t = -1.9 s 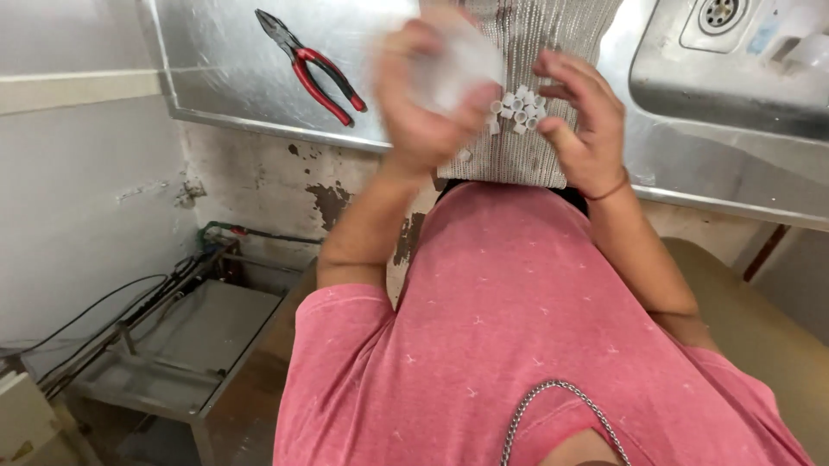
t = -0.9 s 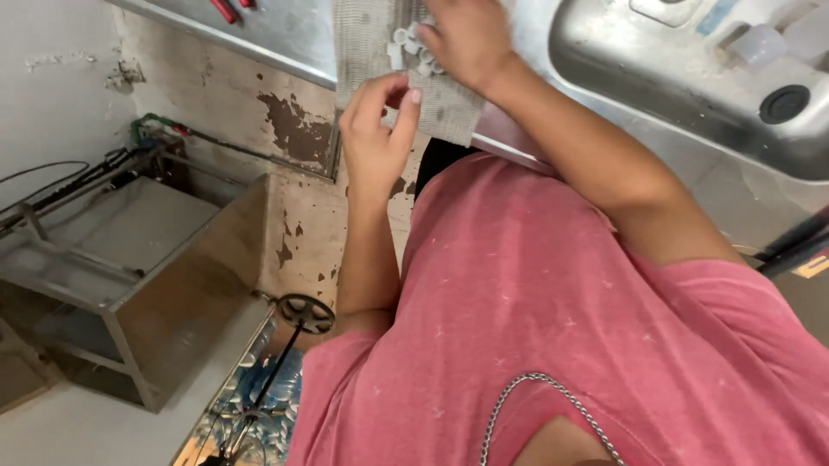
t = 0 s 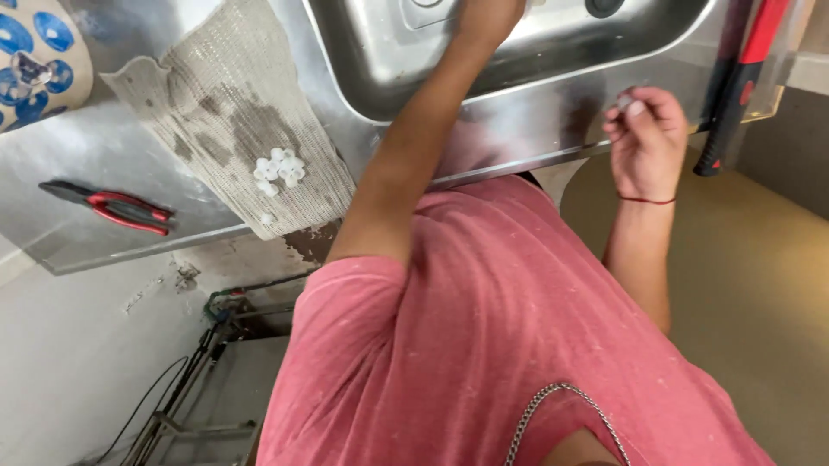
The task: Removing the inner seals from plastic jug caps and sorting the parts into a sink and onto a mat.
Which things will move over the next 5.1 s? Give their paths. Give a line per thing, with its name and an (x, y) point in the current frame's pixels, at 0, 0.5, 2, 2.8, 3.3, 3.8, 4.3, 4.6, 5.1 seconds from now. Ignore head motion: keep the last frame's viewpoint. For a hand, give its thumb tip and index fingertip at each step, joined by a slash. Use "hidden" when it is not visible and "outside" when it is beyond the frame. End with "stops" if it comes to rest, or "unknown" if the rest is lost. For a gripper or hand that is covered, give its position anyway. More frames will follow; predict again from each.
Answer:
translucent white jug cap: (464, 92) (405, 162) hidden hidden hidden hidden hidden hidden hidden
translucent white jug cap: hidden hidden hidden hidden (305, 213) (238, 190) (244, 197) (262, 201) (223, 209)
small white plastic seal: (624, 101) (427, 154) hidden hidden hidden hidden hidden hidden hidden
left hand: (510, 20)/(513, 13) (366, 157)/(400, 124) outside (424, 193)/(413, 167) (315, 207)/(303, 190) (211, 192)/(248, 169) (244, 184)/(272, 192) (257, 186)/(278, 199) (223, 200)/(233, 193)
right hand: (627, 105)/(636, 93) (430, 161)/(432, 146) (426, 172)/(423, 153) unknown

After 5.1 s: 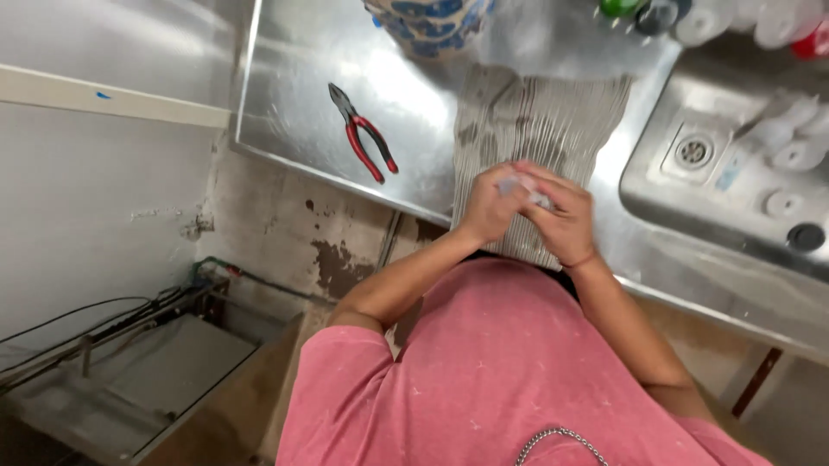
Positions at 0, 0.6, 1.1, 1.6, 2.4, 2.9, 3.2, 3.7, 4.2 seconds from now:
translucent white jug cap: (781, 203) (781, 203) (780, 198) (616, 211) (466, 161) (478, 166) (490, 170) hidden hidden
left hand: (531, 184)/(533, 184) (506, 102)/(466, 68) (700, 266)/(698, 261) (608, 237)/(617, 204) (457, 142)/(479, 166) (482, 154)/(493, 176) (499, 161)/(504, 158) (426, 53)/(393, 15) (588, 153)/(586, 147)
right hand: (513, 202)/(523, 177) (691, 254)/(700, 242) (752, 210)/(779, 190) (613, 229)/(618, 187) (469, 185)/(473, 171) (471, 176)/(475, 151) (490, 177)/(498, 156) (618, 249)/(618, 238) (536, 198)/(536, 185)

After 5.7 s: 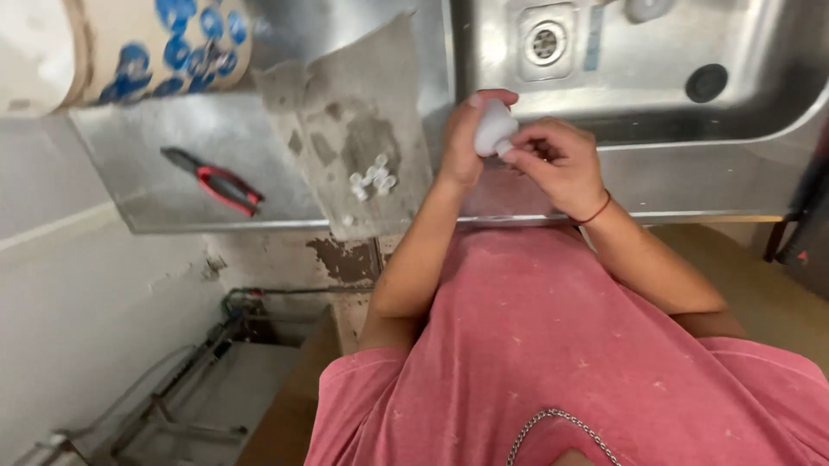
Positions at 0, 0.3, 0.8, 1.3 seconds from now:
translucent white jug cap: (494, 128) (417, 169) (328, 211) hidden
left hand: (476, 98)/(507, 95) (419, 143)/(427, 123) (321, 193)/(329, 170) outside
right hand: (508, 150)/(520, 144) (410, 199)/(405, 145) (322, 219)/(310, 199) (422, 211)/(414, 198)

